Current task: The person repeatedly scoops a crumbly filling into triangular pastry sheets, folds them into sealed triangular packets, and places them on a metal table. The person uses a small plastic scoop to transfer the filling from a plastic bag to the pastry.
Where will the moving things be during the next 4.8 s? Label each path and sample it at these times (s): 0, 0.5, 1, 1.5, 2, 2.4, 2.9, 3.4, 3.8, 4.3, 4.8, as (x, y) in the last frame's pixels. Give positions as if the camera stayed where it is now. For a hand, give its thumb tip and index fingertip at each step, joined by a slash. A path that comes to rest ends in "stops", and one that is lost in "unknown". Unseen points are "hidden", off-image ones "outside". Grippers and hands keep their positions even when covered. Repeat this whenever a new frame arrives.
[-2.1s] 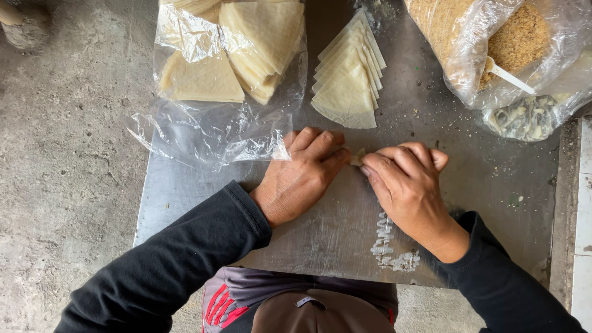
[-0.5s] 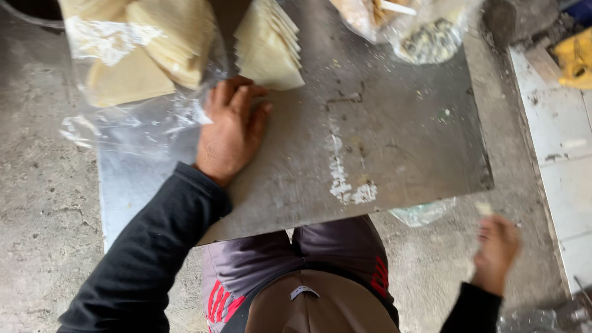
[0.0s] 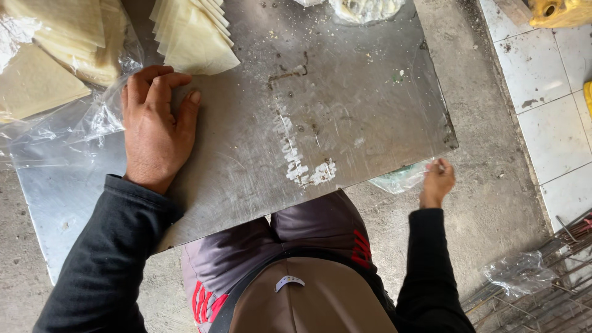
triangular pastry sheet: (197, 44) (197, 44) (186, 29) outside (210, 76) (224, 96) stops
left hand: (193, 96)/(183, 84) (178, 85)/(171, 70) (184, 90)/(176, 61) (187, 90)/(175, 58) (198, 96)/(189, 73) (203, 107)/(190, 85) (200, 111)/(188, 94) (200, 112)/(190, 97) (200, 114)/(191, 98) (200, 113)/(191, 97) (196, 114)/(188, 98)
right hand: (436, 145)/(441, 139) (302, 103)/(300, 81) (196, 49)/(197, 43) outside (227, 88)/(223, 82) (249, 62)/(246, 39) outside outside outside outside outside

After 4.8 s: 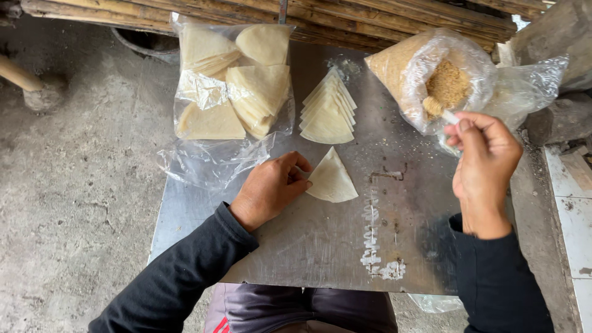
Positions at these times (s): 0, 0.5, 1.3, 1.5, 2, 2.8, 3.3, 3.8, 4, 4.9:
small white plastic scoop: (447, 115) (345, 179) (335, 181) (353, 169) (441, 107) stops
left hand: (306, 185)/(304, 170) (307, 188)/(305, 174) (307, 186)/(306, 173) (307, 184)/(306, 172) (307, 181)/(308, 172) (318, 187)/(315, 176) (321, 189)/(321, 181) (320, 191)/(320, 183) (321, 192)/(320, 183) (323, 195)/(326, 180)
right hand: (462, 121)/(459, 114) (363, 182)/(358, 177) (353, 193)/(345, 184) (369, 182)/(370, 175) (452, 119)/(449, 111) (352, 200)/(351, 192) (354, 195)/(350, 189) (352, 186)/(346, 180) (341, 189)/(342, 179) (337, 203)/(334, 189)

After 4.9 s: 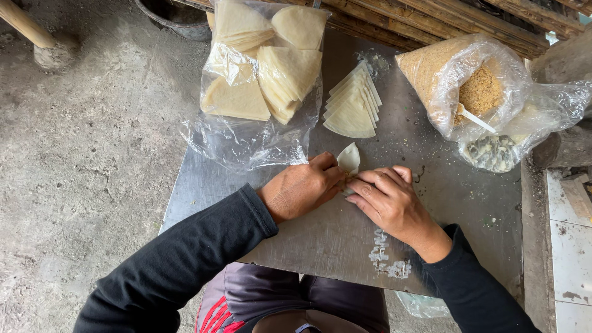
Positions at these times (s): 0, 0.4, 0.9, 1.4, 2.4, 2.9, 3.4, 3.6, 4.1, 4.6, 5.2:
triangular pastry sheet: (348, 168) (349, 169) (349, 168) (348, 169) (350, 168) (348, 168) (346, 167) (346, 167) (346, 164) (349, 161) (348, 155)
left hand: (338, 190)/(342, 175) (332, 187)/(338, 178) (329, 186)/(339, 173) (334, 190)/(340, 179) (339, 188)/(346, 175) (337, 177)/(333, 170) (340, 172)/(334, 162) (339, 175)/(331, 166) (338, 167)/(331, 161) (339, 163)/(338, 154) (331, 159)/(340, 143)
right hand: (350, 200)/(349, 185) (348, 204)/(350, 187) (348, 201)/(351, 184) (357, 188)/(355, 184) (348, 190)/(350, 183) (345, 184)/(347, 175) (346, 180)/(347, 173) (346, 180)/(349, 169) (349, 173)/(352, 162) (353, 167)/(355, 157) (352, 172)/(353, 146)

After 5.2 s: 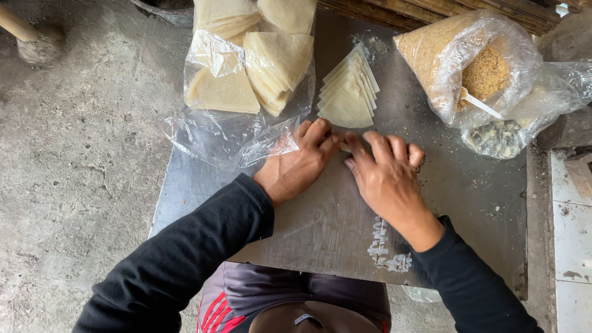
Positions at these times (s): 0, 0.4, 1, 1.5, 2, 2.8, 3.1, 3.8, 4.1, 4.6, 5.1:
triangular pastry sheet: (344, 146) (348, 146) (587, 331) (472, 296) hidden hidden hidden hidden hidden hidden hidden
triangular pastry sheet: (346, 106) (346, 106) (346, 106) (346, 106) (346, 106) (357, 92) (393, 42) (347, 154) stops
small white plastic scoop: (479, 104) (479, 104) (479, 104) (479, 104) (479, 104) (479, 104) (479, 104) (479, 104) (478, 102) (489, 89) (472, 97)
left hand: (326, 152)/(336, 135) (336, 146)/(335, 136) (331, 144)/(331, 131) (322, 140)/(322, 130) (318, 135)/(319, 112) (326, 135)/(320, 108) (326, 136)/(319, 109) (335, 157)/(329, 134) (330, 164)/(328, 144) (325, 165)/(327, 146) (324, 165)/(325, 148)
right hand: (349, 164)/(350, 137) (347, 155)/(351, 141) (581, 332)/(583, 329) (467, 267)/(484, 276) (504, 234)/(520, 229) (360, 67)/(361, 68) (408, 23)/(410, 30) (346, 172)/(352, 157) (484, 117)/(497, 106) (497, 100)/(498, 92) (481, 97)/(477, 92)

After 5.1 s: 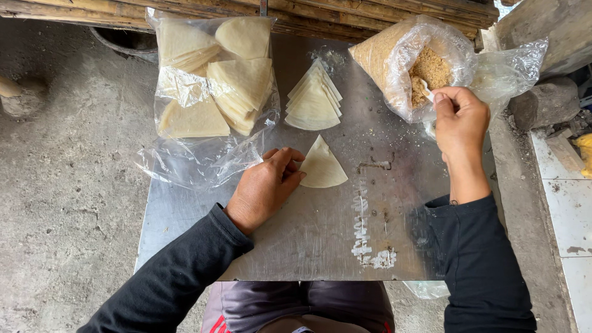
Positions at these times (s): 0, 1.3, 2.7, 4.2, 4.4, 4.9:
small white plastic scoop: (429, 93) (327, 165) (425, 101) stops
left hand: (300, 176)/(299, 159) (298, 178)/(299, 161) (311, 174)/(310, 162) (313, 188)/(311, 178) (309, 189)/(313, 177) (308, 191)/(317, 177)
right hand: (436, 93)/(432, 89) (344, 168)/(336, 163) (430, 110)/(426, 99) (344, 174)/(340, 166) (332, 181)/(331, 169) (337, 175)/(337, 168)

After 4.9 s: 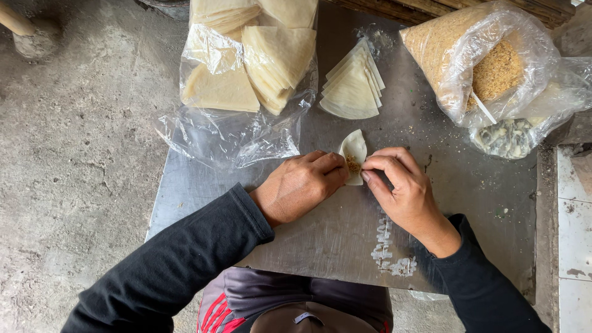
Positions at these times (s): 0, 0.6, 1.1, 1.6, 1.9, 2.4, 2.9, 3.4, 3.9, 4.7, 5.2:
triangular pastry sheet: (352, 160) (353, 159) (352, 156) (352, 152) (352, 151) (350, 149) (351, 146) (350, 144) (349, 141) (350, 147) (357, 139)
left hand: (332, 185)/(345, 172) (333, 178)/(344, 166) (342, 178)/(344, 164) (343, 162)/(341, 150) (344, 162)/(343, 152) (339, 151)/(335, 144) (340, 151)/(338, 141) (341, 145)/(339, 139) (340, 142)/(339, 135) (330, 155)/(341, 141) (335, 142)/(341, 128)
right hand: (365, 172)/(368, 166) (358, 176)/(357, 170) (356, 179)/(354, 171) (360, 161)/(364, 153) (351, 167)/(354, 163) (349, 165)/(353, 161) (349, 165)/(355, 152) (350, 154)/(355, 141) (353, 150)/(355, 142) (355, 161)/(356, 145) (355, 149)/(359, 121)

